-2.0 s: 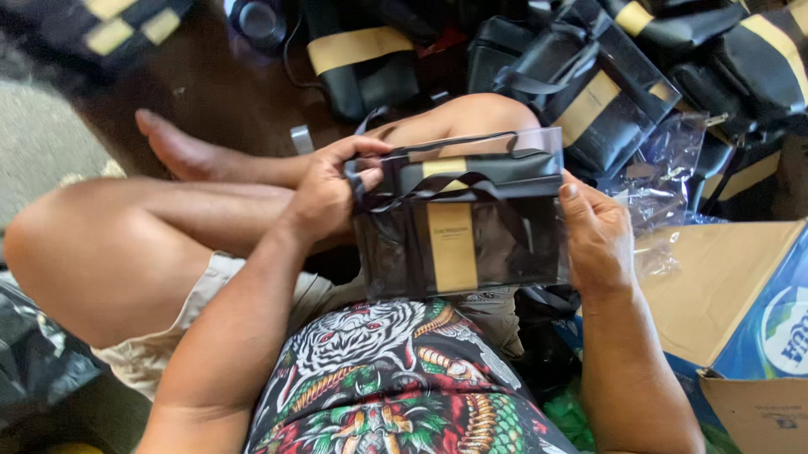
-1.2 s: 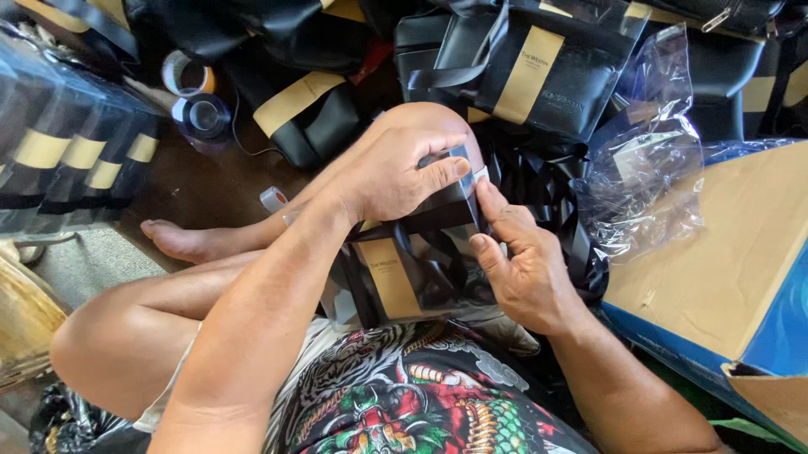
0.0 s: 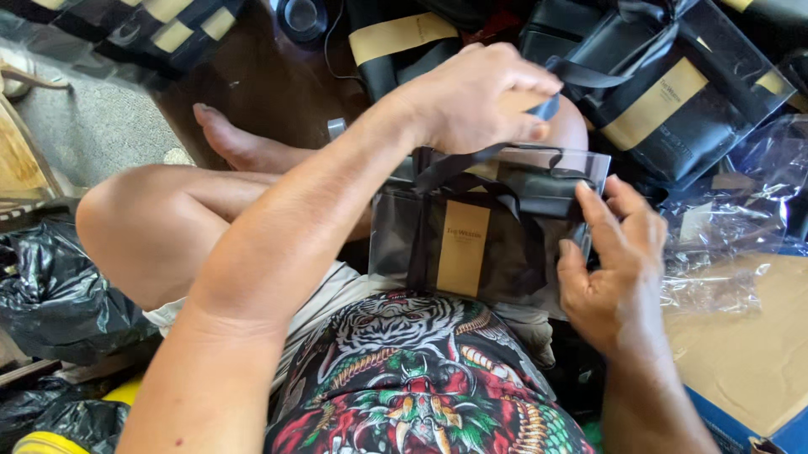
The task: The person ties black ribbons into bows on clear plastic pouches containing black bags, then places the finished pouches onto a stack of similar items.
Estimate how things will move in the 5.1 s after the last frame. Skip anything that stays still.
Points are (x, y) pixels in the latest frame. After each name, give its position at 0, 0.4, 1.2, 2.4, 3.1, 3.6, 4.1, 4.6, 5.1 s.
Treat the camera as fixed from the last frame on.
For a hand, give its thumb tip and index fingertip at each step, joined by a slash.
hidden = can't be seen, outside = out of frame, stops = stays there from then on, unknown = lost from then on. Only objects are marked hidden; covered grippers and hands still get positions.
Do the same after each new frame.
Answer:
clear plastic pouch with black bag and gold band: (486, 227) (482, 233) (484, 234) (473, 223) (510, 213) (499, 217) (523, 223) (554, 224) (553, 226)
black satin ribbon: (429, 185) (426, 192) (439, 200) (412, 190) (453, 181) (447, 177) (468, 180) (510, 170) (513, 173)
left hand: (551, 138)/(560, 92) (516, 172)/(539, 144) (537, 178)/(557, 151) (370, 126)/(356, 99) (402, 168)/(409, 143) (392, 178)/(386, 177) (414, 161)/(404, 181) (426, 155)/(443, 163) (457, 145)/(462, 147)
right hand: (570, 242)/(582, 188) (561, 202)/(560, 197) (560, 206)/(557, 204) (591, 222)/(581, 198) (642, 201)/(627, 239) (506, 203)/(533, 128) (574, 196)/(558, 187) (610, 222)/(609, 209) (581, 240)/(597, 218)

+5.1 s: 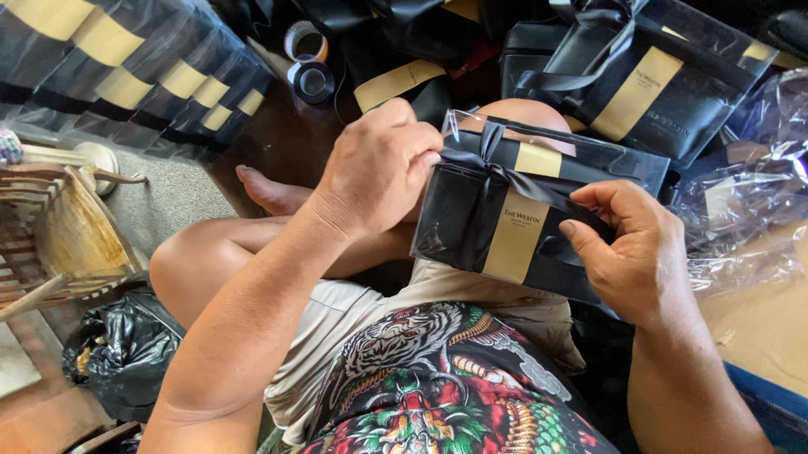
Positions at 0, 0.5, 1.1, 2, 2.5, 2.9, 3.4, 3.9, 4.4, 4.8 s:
clear plastic pouch with black bag and gold band: (533, 211) (542, 209) (540, 209) (543, 209) (535, 206) (532, 203) (535, 205) (526, 219) (517, 215) (517, 211)
black satin ribbon: (487, 170) (492, 167) (490, 167) (485, 167) (482, 166) (482, 166) (485, 171) (474, 198) (467, 192) (470, 189)
left hand: (430, 154)/(434, 155) (447, 147)/(440, 179) (446, 168)/(483, 129) (430, 196)/(448, 188) (443, 200)/(459, 185) (470, 176)/(467, 185) (472, 196)/(470, 186) (452, 206)/(446, 207) (454, 165)/(455, 138) (469, 155)/(469, 144)
right hand: (568, 222)/(577, 199) (578, 223)/(578, 211) (577, 221)/(575, 206) (556, 229)/(557, 184) (544, 189)/(549, 168) (533, 185)/(540, 181) (518, 184)/(528, 185) (516, 210)/(516, 209) (504, 173)/(505, 158) (491, 175)/(472, 167)

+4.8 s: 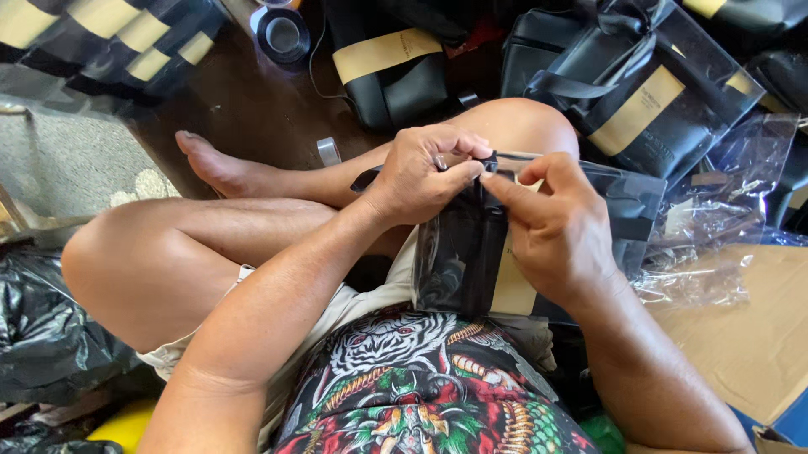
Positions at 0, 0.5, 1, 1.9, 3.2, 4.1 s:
clear plastic pouch with black bag and gold band: (533, 236) (531, 236) (530, 249) (534, 247) (543, 260) (540, 265)
black satin ribbon: (484, 204) (490, 210) (489, 225) (495, 231) (518, 238) (518, 243)
left hand: (484, 165)/(486, 153) (487, 169)/(487, 153) (479, 176)/(490, 164) (497, 196)/(499, 173) (494, 259)/(489, 221) (496, 245)/(510, 212)
right hand: (509, 193)/(490, 182) (510, 184)/(507, 172) (514, 188)/(523, 156) (512, 206)/(512, 172) (546, 250)/(547, 198) (544, 250)/(544, 197)

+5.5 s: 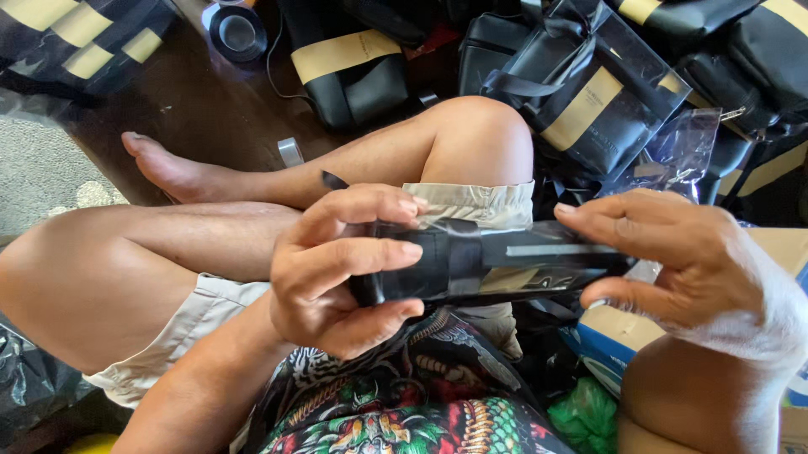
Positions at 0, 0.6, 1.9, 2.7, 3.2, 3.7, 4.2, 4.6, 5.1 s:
clear plastic pouch with black bag and gold band: (495, 262) (480, 288) (485, 290) (481, 238) (490, 227) (491, 232) (495, 234) (502, 234) (509, 226)
black satin ribbon: (462, 262) (413, 293) (425, 302) (431, 226) (453, 203) (437, 197) (441, 202) stops
left hand: (409, 303)/(410, 256) (434, 251)/(435, 244) (454, 258)/(419, 274) (413, 194)/(433, 149) (434, 159)/(438, 148) (409, 219)/(396, 213) (395, 217)/(404, 219) (405, 219)/(410, 218) (399, 240)/(401, 236)
right hand: (592, 300)/(559, 210) (533, 334)/(514, 270) (540, 342)/(517, 266) (593, 231)/(584, 166) (558, 177)/(563, 139) (471, 179)/(470, 178) (495, 213)/(494, 201) (500, 231)/(506, 224) (496, 235)/(497, 228)

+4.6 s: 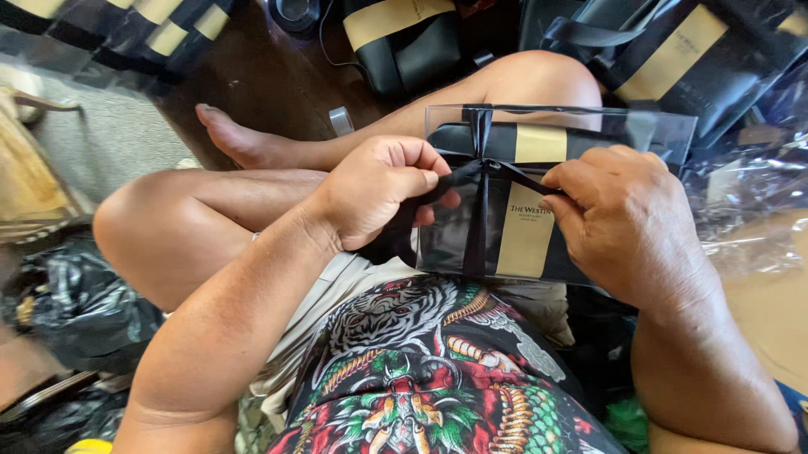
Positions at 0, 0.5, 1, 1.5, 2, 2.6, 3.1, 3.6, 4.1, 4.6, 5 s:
black satin ribbon: (484, 164) (480, 162) (486, 168) (488, 185) (491, 172) (495, 166) (488, 164) (483, 163) (486, 161) (492, 156) (493, 162)
left hand: (439, 181)/(444, 180) (433, 204)/(435, 201) (461, 198)/(441, 199) (483, 196)/(487, 187) (495, 170)/(496, 157) (493, 171)/(500, 150) (490, 185)/(505, 159) (489, 172)/(502, 158) (486, 154)/(492, 151) (488, 142)/(483, 144) (491, 145)/(478, 153)
right hand: (544, 196)/(552, 188) (539, 200)/(540, 192) (534, 214)/(523, 197) (515, 218)/(512, 207) (527, 189)/(524, 187) (511, 182)/(505, 177) (495, 174)/(493, 158) (496, 176)/(491, 159) (506, 151)/(486, 143) (518, 143)/(502, 139) (516, 135)/(501, 145)

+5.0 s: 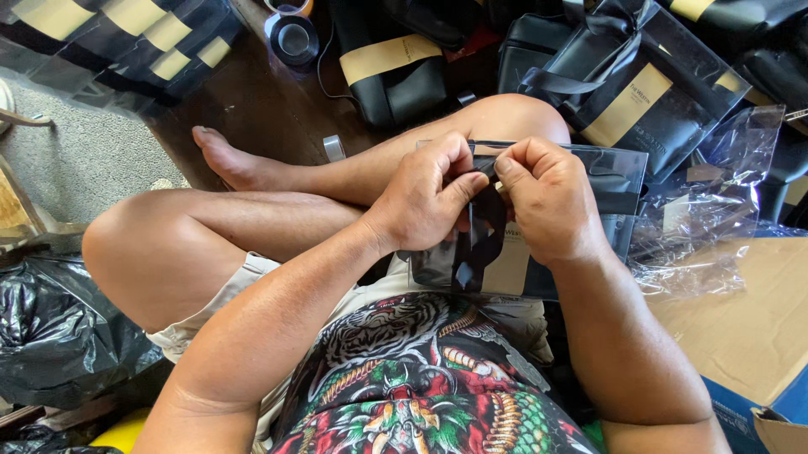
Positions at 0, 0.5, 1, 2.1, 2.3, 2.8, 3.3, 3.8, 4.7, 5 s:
black satin ribbon: (485, 187) (481, 186) (471, 197) (477, 189) (477, 190) (471, 188) (473, 187) (472, 188) (463, 192) (472, 197)
left hand: (484, 171)/(472, 179) (470, 160)/(462, 170) (484, 189)/(468, 185) (482, 196)/(465, 207) (485, 199)/(463, 210) (462, 191)/(440, 196) (466, 183)/(465, 175) (449, 174)/(467, 165) (439, 194)/(418, 155) (469, 199)/(467, 181)
right hand: (504, 165)/(492, 172) (483, 193)/(478, 180) (480, 184)/(473, 197) (493, 178)/(472, 174) (485, 180)/(470, 176) (489, 185)/(483, 181) (489, 186)/(481, 185) (501, 188)/(500, 196) (506, 193)/(512, 176) (482, 204)/(490, 184)

